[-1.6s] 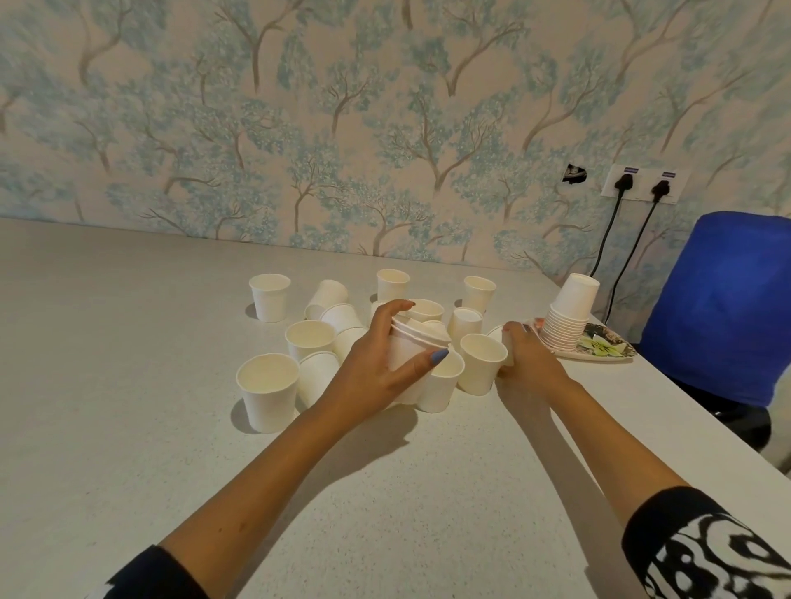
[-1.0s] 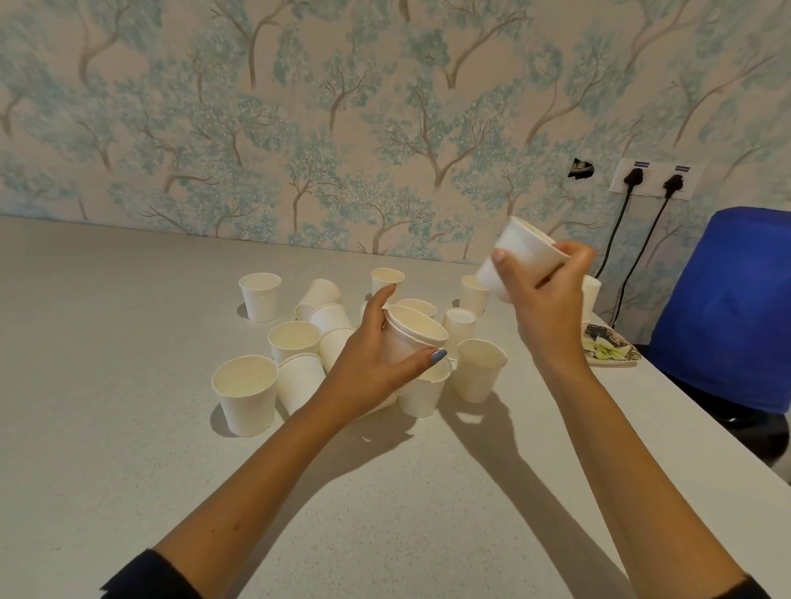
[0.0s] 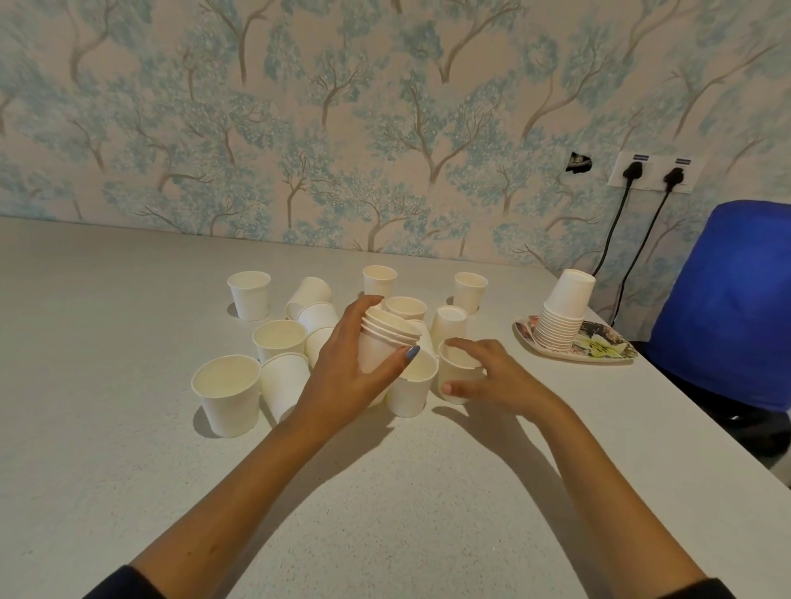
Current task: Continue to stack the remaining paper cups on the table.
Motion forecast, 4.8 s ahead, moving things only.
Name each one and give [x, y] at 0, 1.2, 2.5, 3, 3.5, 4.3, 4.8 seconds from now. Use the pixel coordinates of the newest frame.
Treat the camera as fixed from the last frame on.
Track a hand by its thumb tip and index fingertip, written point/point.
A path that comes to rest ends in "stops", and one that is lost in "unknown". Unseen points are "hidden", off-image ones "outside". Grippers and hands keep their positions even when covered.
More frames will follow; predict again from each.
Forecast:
stack of white paper cups: [386, 342] [362, 328] [373, 336] [400, 305] [401, 313] [396, 316] [384, 301]
white paper cup: [410, 385] [406, 383] [386, 309] hidden hidden hidden hidden
white paper cup: [449, 324] [449, 324] [449, 324] [445, 334] [459, 337] [452, 242] [390, 270]
left hand: [417, 345]/[384, 290] [390, 334]/[361, 283] [398, 341]/[371, 289] [426, 312]/[392, 254] [429, 321]/[400, 265] [423, 321]/[393, 263] [411, 308]/[367, 244]
right hand: [441, 384]/[445, 346] [406, 353]/[405, 326] [415, 302]/[404, 296] [434, 338]/[434, 307] [449, 343]/[470, 308] [478, 240]/[466, 247] [410, 269]/[398, 281]

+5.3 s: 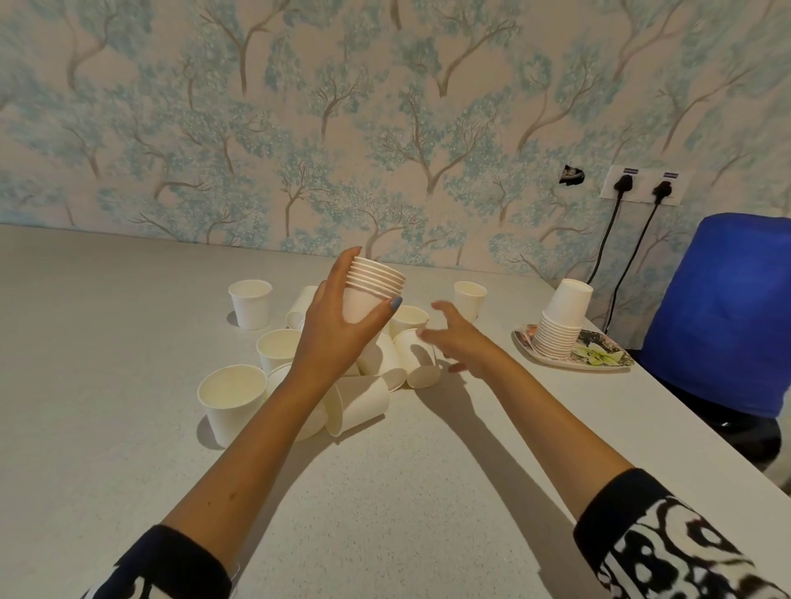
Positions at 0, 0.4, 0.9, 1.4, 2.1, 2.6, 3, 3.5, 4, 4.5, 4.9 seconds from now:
stack of white paper cups: [370, 293] [370, 291] [387, 308] [392, 312] [383, 300] [359, 291] [357, 290] [371, 297] [363, 292] [350, 279] [362, 288]
white paper cup: [418, 358] [419, 356] [455, 271] [433, 262] [388, 273] hidden hidden hidden hidden hidden hidden
white paper cup: [409, 321] [409, 321] [409, 321] [409, 321] [409, 321] [409, 321] [405, 315] [391, 245] [362, 261] hidden hidden
white paper cup: [384, 361] [384, 361] [384, 361] [384, 361] [384, 361] [384, 361] [384, 361] [384, 361] [384, 361] [375, 355] [408, 297]
left hand: [396, 298]/[354, 245] [398, 298]/[355, 242] [411, 318]/[379, 261] [422, 325]/[384, 258] [409, 315]/[366, 247] [383, 301]/[342, 245] [381, 301]/[341, 243] [394, 310]/[352, 243] [389, 309]/[353, 244] [376, 296]/[329, 231] [387, 306]/[346, 240]
right hand: [416, 332]/[428, 310] [409, 357]/[426, 322] [449, 276]/[478, 261] [432, 271]/[451, 257] [431, 260]/[387, 272] [401, 310]/[403, 287] [417, 309]/[418, 310] [426, 250]/[415, 257] [390, 269]/[373, 274] [365, 354]/[381, 321] [406, 290]/[431, 285]

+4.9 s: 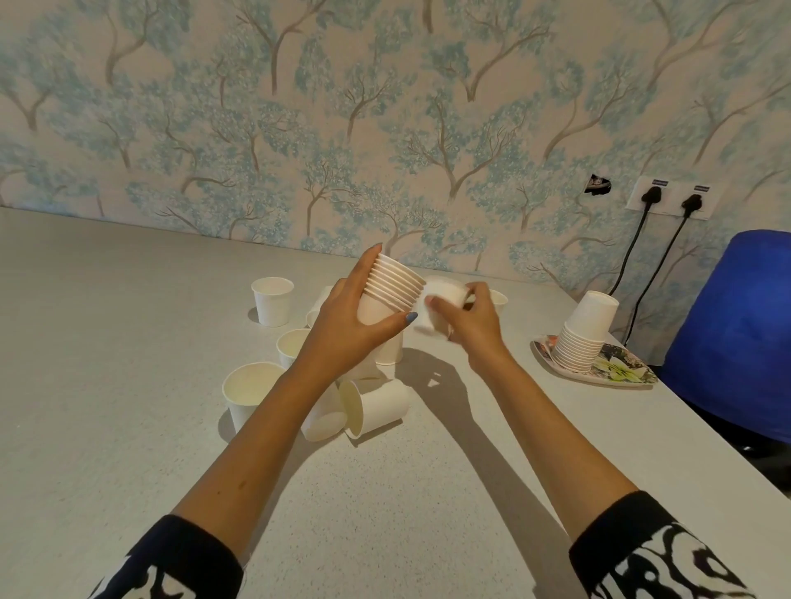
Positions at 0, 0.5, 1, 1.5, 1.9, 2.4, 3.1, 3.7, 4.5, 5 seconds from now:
stack of white paper cups: [389, 293] [399, 297] [387, 290] [373, 284] [378, 288] [381, 290] [406, 318] [421, 323] [436, 365] [444, 382]
white paper cup: [441, 305] [431, 253] [399, 266] hidden hidden hidden hidden hidden hidden hidden
white paper cup: [374, 406] [374, 406] [374, 406] [370, 404] [394, 396] [438, 376] [458, 270] [434, 297] hidden hidden
white paper cup: [250, 393] [250, 393] [250, 393] [250, 393] [250, 393] [250, 393] [250, 393] [250, 393] [250, 393] [264, 403]
left hand: [413, 311]/[375, 243] [425, 321]/[389, 249] [417, 314]/[384, 245] [401, 306]/[361, 233] [407, 310]/[368, 237] [409, 314]/[372, 240] [427, 349]/[407, 266] [444, 355]/[422, 282] [319, 354]/[313, 299] [274, 376]/[284, 356]
right hand: [430, 296]/[454, 292] [457, 249]/[439, 258] [443, 276]/[419, 264] [356, 391]/[391, 355] [392, 383]/[406, 362] [448, 348]/[456, 335] [485, 280]/[469, 290] [412, 331]/[433, 290] [416, 366]/[463, 312] [422, 383]/[473, 329]

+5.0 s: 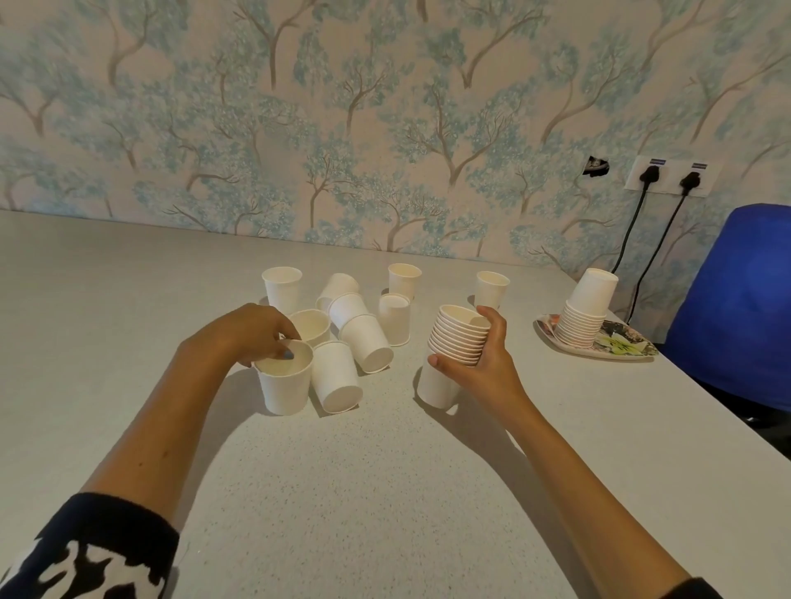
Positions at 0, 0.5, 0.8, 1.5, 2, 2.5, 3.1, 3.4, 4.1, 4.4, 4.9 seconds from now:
white paper cup: [284, 377] [292, 310] [392, 309] [468, 308] [490, 250] [474, 310] hidden hidden hidden hidden hidden
white paper cup: [310, 329] [308, 269] [409, 268] [465, 304] [451, 325] hidden hidden hidden hidden hidden hidden
white paper cup: [335, 377] [335, 377] [335, 377] [335, 377] [335, 377] [335, 377] [340, 354] [451, 231] [461, 306] hidden hidden
white paper cup: [366, 343] [366, 343] [366, 343] [366, 343] [366, 343] [366, 343] [366, 343] [366, 343] [371, 340] [373, 339] [383, 271]
left hand: [290, 356]/[297, 339] [292, 268]/[288, 270] [370, 261]/[382, 263] [426, 296]/[443, 295] [429, 238]/[442, 223] [447, 301]/[439, 301] [350, 319]/[330, 333] [421, 243]/[414, 243] [440, 306]/[446, 294] [397, 353]/[359, 304] [405, 289]/[367, 239]
right hand: [430, 357]/[477, 305] [422, 365]/[469, 308] [424, 365]/[470, 304] [469, 298]/[455, 308] [467, 318]/[478, 284] [428, 365]/[444, 297] [417, 367]/[458, 310] [417, 370]/[473, 299] [413, 368]/[461, 303] stops

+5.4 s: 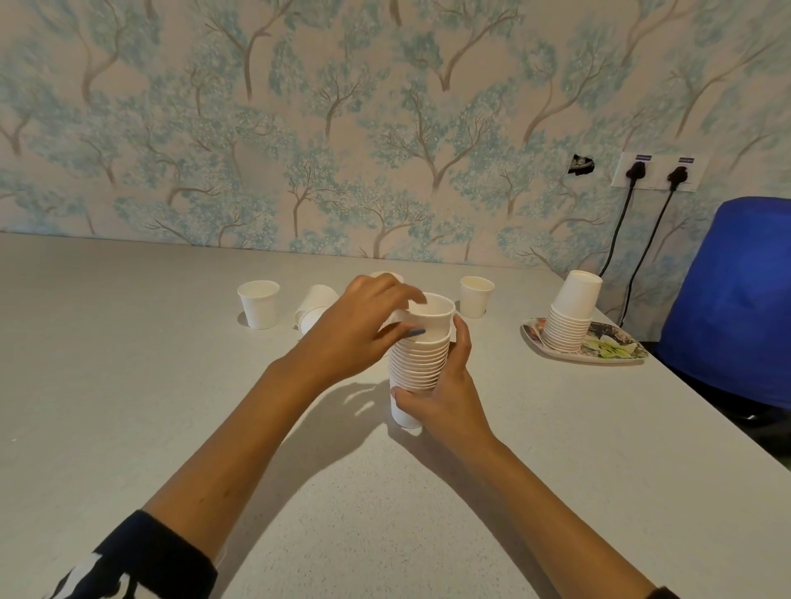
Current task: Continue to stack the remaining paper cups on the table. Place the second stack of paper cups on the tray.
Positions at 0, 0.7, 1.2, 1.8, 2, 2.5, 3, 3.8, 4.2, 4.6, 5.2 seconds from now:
stack of white paper cups: [417, 368] [416, 364] [416, 363] [416, 365] [418, 367] [421, 367] [418, 355] [456, 314] [537, 306] [640, 299] [641, 300]
white paper cup: [310, 322] [328, 325] [339, 327] [412, 269] [420, 286] [428, 313] hidden hidden hidden hidden hidden
left hand: [418, 322]/[421, 294] [370, 314]/[348, 284] [359, 338]/[334, 293] [434, 306]/[416, 236] [427, 298]/[430, 262] [445, 333]/[440, 331] [430, 377]/[429, 297] [435, 355]/[422, 334] [512, 357]/[501, 345] [625, 348]/[599, 349] [650, 354]/[628, 336]
right hand: [384, 388]/[452, 314] [385, 387]/[442, 315] [386, 386]/[440, 314] [389, 386]/[441, 315] [388, 391]/[446, 317] [386, 389]/[452, 320] [394, 393]/[428, 347] [451, 319]/[498, 281] [538, 301]/[561, 279] [639, 297]/[655, 275] [633, 299]/[645, 278]

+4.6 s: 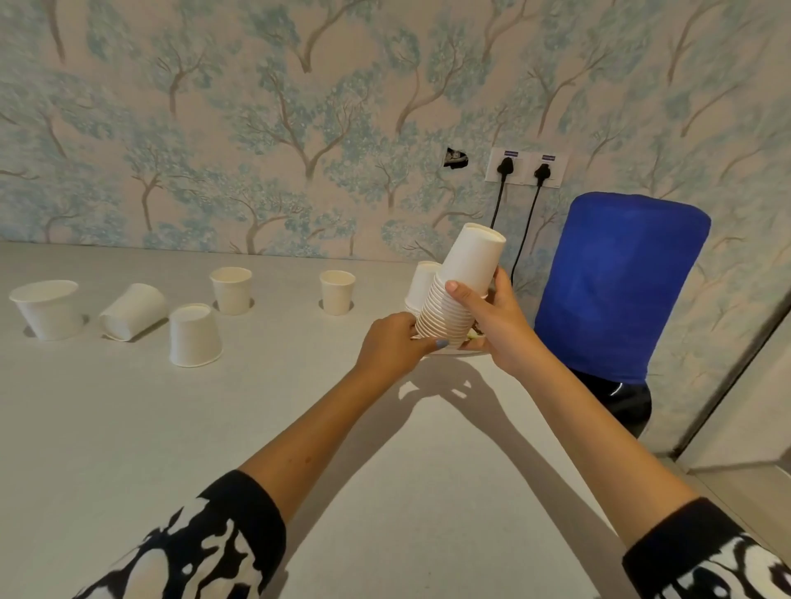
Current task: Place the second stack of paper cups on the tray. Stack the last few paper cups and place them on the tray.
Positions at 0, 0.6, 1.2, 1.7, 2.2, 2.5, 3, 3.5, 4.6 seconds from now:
stack of white paper cups: [460, 287] [482, 288] [469, 297] stops
white paper cup: [48, 309] [48, 309] [48, 309] [48, 309] [48, 309] [48, 309] [48, 309] [53, 310] [196, 344]
white paper cup: [194, 335] [194, 335] [194, 335] [194, 335] [194, 335] [194, 335] [194, 335] [199, 330] [188, 303]
left hand: [446, 338]/[427, 340] [489, 342]/[474, 325] [490, 352]/[469, 338] [477, 356]/[466, 336] [373, 352]/[377, 346] [222, 341]/[230, 325] [21, 316]/[12, 288] [48, 300]/[33, 303] [204, 346]/[170, 294]
right hand: [451, 284]/[476, 262] [471, 288]/[488, 267] [458, 298]/[475, 279] [468, 320]/[497, 286] [436, 291]/[447, 264] [322, 299]/[335, 269] [153, 345]/[162, 297] [184, 345]/[199, 309] [196, 295]/[202, 309]

